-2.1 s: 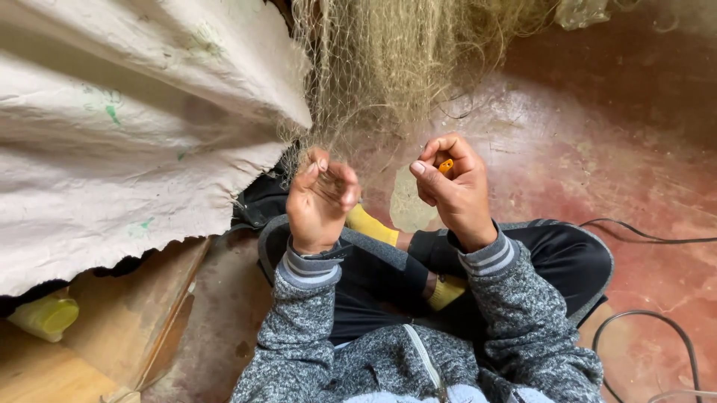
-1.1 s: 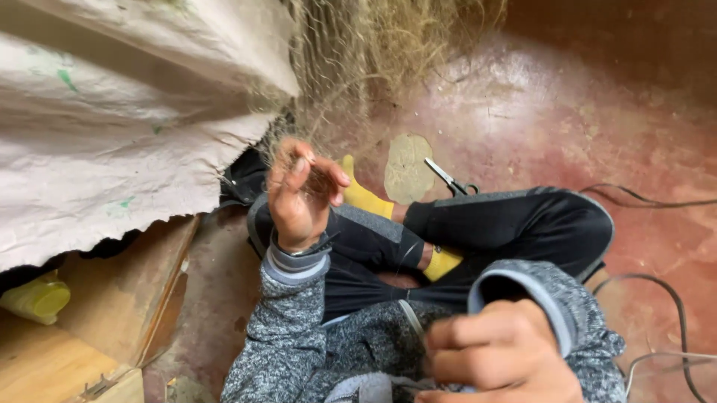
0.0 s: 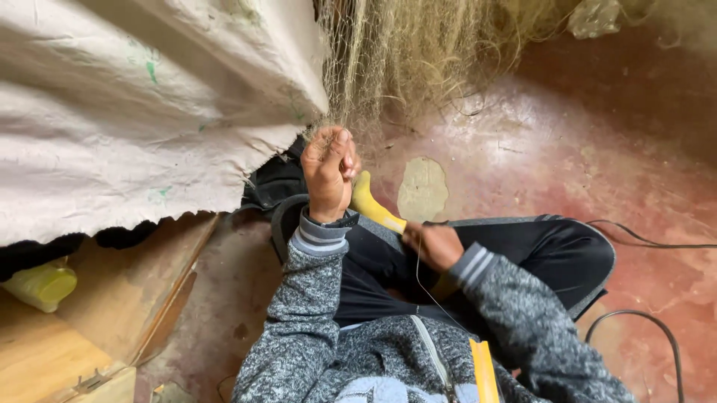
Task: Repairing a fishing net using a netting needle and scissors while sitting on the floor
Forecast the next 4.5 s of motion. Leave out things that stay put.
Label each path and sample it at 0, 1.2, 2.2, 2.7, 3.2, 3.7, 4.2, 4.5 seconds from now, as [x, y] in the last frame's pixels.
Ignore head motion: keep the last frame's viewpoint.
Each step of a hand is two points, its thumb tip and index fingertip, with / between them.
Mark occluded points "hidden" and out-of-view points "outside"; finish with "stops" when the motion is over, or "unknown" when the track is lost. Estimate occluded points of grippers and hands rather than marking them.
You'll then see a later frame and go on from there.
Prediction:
pale nylon fishing net: [392, 62] [417, 58] [417, 53] [415, 52] [414, 60] [426, 60] [425, 65] [425, 69]
black-handled scissors: hidden [394, 138] [406, 142] [426, 151] [467, 162] [470, 171] [479, 171] [480, 176]
left hand: [343, 133]/[350, 135] [369, 133]/[377, 137] [368, 140]/[375, 143] [350, 158]/[367, 159] [339, 157]/[342, 149] [337, 163]/[345, 143] [357, 166]/[369, 147] [363, 173]/[374, 159]
right hand: [406, 237]/[410, 233] [397, 169]/[402, 130] [407, 168]/[408, 135] [433, 200]/[404, 151] [471, 221]/[438, 168] [475, 229]/[447, 172] [481, 229]/[453, 172] [483, 233]/[453, 175]

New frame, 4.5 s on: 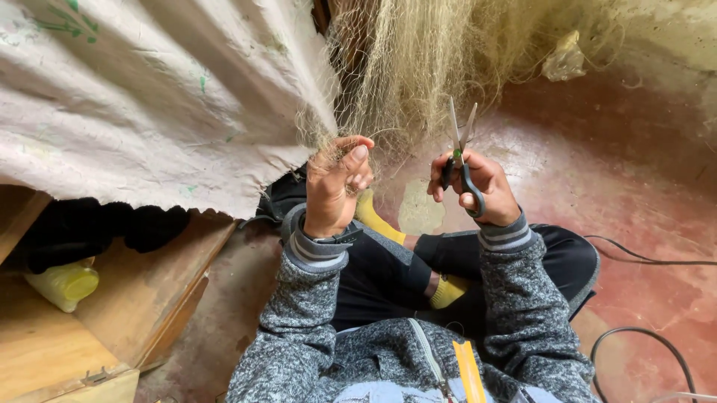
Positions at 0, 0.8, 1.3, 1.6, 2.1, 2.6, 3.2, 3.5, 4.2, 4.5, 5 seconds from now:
pale nylon fishing net: [409, 69] [408, 67] [407, 64] [410, 62] [410, 60] [405, 63] [407, 64] [405, 68] [397, 63] [388, 68] [389, 67]
black-handled scissors: [457, 156] [456, 167] [387, 212] [387, 211] [386, 204] [388, 209] [400, 205] [398, 204] [412, 139] [405, 121] [406, 117]
left hand: [363, 149]/[372, 141] [366, 154]/[372, 144] [365, 161]/[371, 149] [365, 164]/[372, 151] [363, 163]/[372, 141] [364, 159]/[364, 144] [366, 159]/[370, 141] [364, 157]/[369, 141] [352, 154]/[357, 137] [344, 146]/[355, 135] [343, 145]/[351, 130]
right hand: [462, 203]/[438, 161] [426, 191]/[448, 155] [397, 262]/[375, 221] [399, 259]/[375, 222] [395, 251]/[373, 219] [400, 256]/[377, 225] [404, 254]/[386, 217] [403, 242]/[392, 205] [443, 148]/[427, 125] [429, 110]/[423, 100] [434, 102]/[424, 94]

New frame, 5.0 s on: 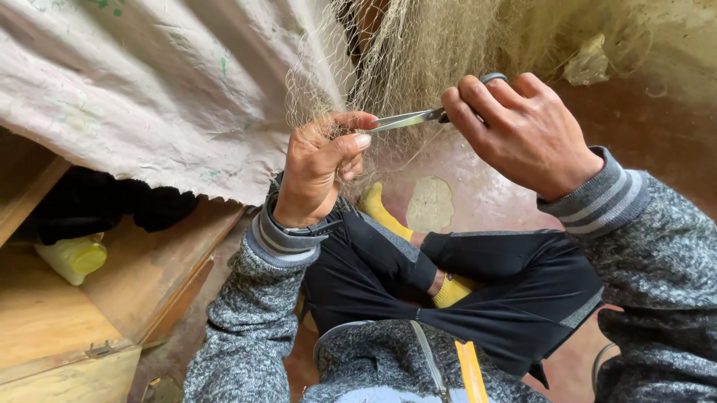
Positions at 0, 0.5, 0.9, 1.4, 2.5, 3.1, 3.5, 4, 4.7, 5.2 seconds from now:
pale nylon fishing net: [420, 62] [423, 62] [423, 62] [425, 60] [432, 44] [415, 13] [426, 22] [425, 25] [435, 27] [447, 29]
black-handled scissors: [432, 114] [432, 115] [430, 116] [429, 119] [521, 202] [519, 213] [526, 212] [547, 208] stops
left hand: [366, 140]/[375, 124] [362, 140]/[373, 124] [361, 141]/[371, 124] [359, 142]/[370, 125] [333, 134]/[344, 125] [347, 132]/[360, 121] [367, 134]/[374, 133] [372, 145]/[379, 142] [390, 138]/[398, 135] [380, 146]/[390, 154]
right hand: [463, 101]/[454, 92] [460, 105]/[452, 95] [461, 103]/[450, 95] [459, 108]/[448, 97] [530, 213]/[524, 192] [532, 217]/[532, 211] [478, 168]/[477, 162] [401, 133]/[397, 130] [425, 154]/[416, 145] [439, 151]/[427, 127]

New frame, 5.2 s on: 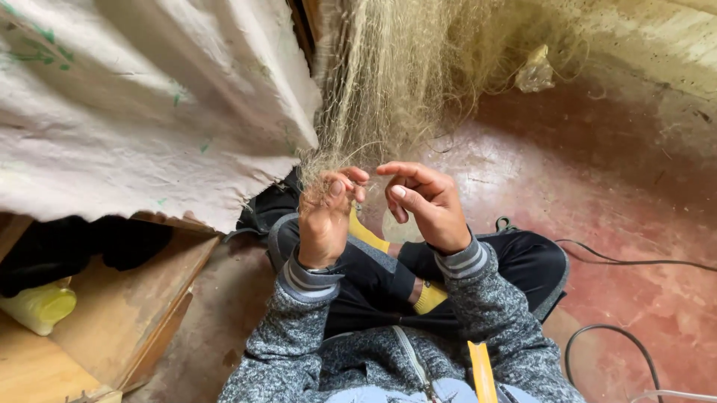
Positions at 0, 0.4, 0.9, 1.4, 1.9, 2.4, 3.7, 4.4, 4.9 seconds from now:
pale nylon fishing net: [392, 78] [392, 83] [394, 85] [382, 91] [376, 105] [376, 113] [388, 114] [387, 108] [378, 109]
black-handled scissors: [504, 225] [504, 225] [504, 225] [504, 225] [504, 225] [504, 225] [504, 225] [465, 201] [421, 250]
left hand: [342, 185]/[352, 192] [344, 188]/[355, 197] [341, 193]/[353, 201] [334, 197]/[345, 205] [329, 203]/[341, 211] [335, 200]/[347, 209] [340, 208]/[349, 217] [320, 196]/[335, 203] [327, 192]/[331, 204]
right hand: [396, 188]/[383, 166] [395, 187]/[383, 168] [437, 181]/[442, 174] [424, 198]/[428, 193] [432, 218]/[436, 216] [449, 227]/[454, 225] [462, 233]/[470, 224] [463, 206]/[468, 202] [424, 257]/[430, 249]

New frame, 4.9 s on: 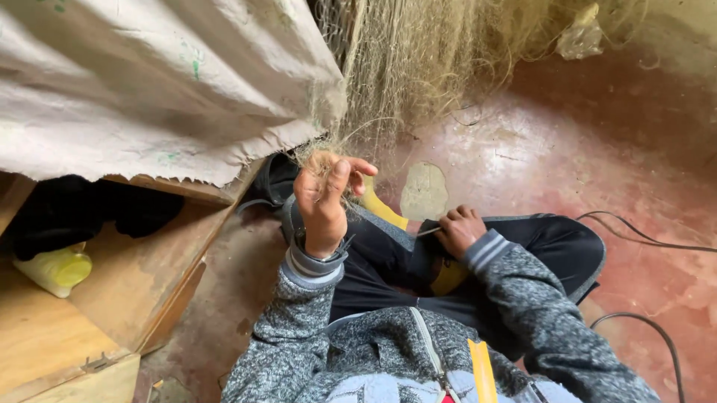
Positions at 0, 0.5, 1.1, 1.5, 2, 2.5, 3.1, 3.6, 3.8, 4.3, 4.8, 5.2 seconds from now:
orange netting needle: [483, 373] [483, 373] [483, 373] [483, 373] [483, 373] [483, 373] [483, 373] [483, 373] [483, 373] [483, 373] [466, 293] [419, 115]
black-handled scissors: [439, 228] [470, 230] [401, 209] [385, 188] [391, 187] [396, 188] [399, 188] [421, 226] [493, 169] [490, 195] stops
left hand: [341, 162]/[346, 175] [361, 166]/[350, 187] [369, 171]/[367, 190] [370, 175]/[369, 189] [377, 180]/[371, 197] [378, 181]/[373, 199] [380, 182]/[374, 203] [367, 176]/[362, 197] [360, 170]/[353, 189] [364, 174]/[364, 189] [348, 178]/[359, 188] [350, 186]/[364, 189]
right hand: [437, 234]/[443, 226] [483, 232]/[476, 229] [425, 261]/[414, 215] [410, 238]/[404, 193] [412, 231]/[407, 188] [411, 231]/[407, 189] [410, 231]/[408, 189] [432, 256]/[425, 216] [492, 198]/[496, 167] [477, 199]/[476, 172] [459, 290]/[450, 294] [414, 105]/[402, 98]

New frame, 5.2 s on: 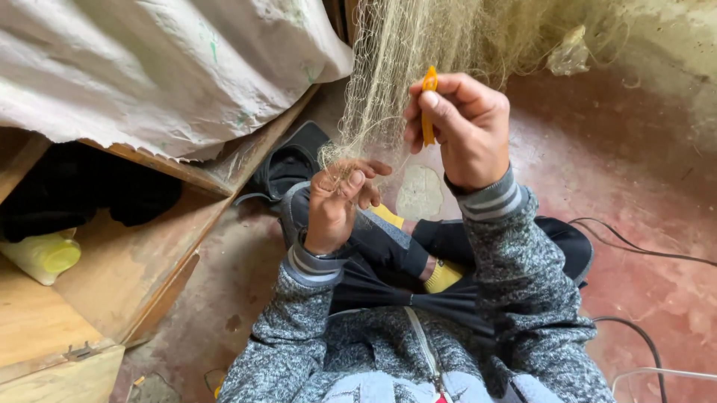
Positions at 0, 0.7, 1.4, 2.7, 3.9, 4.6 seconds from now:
pale nylon fishing net: [403, 62] [395, 82] [395, 72] [412, 77] [406, 71] [413, 70]
orange netting needle: [429, 106] [449, 60] [429, 83] [487, 167] [526, 237] [523, 233]
left hand: [359, 173]/[372, 178] [375, 183]/[380, 182] [403, 177]/[404, 154] [355, 152]/[335, 149] [345, 150]/[333, 152] [348, 154]/[341, 151]
right hand: [426, 95]/[414, 90] [463, 47]/[449, 41] [431, 78]/[418, 69] [498, 157]/[483, 147] [538, 235]/[534, 228] [536, 223]/[533, 218]

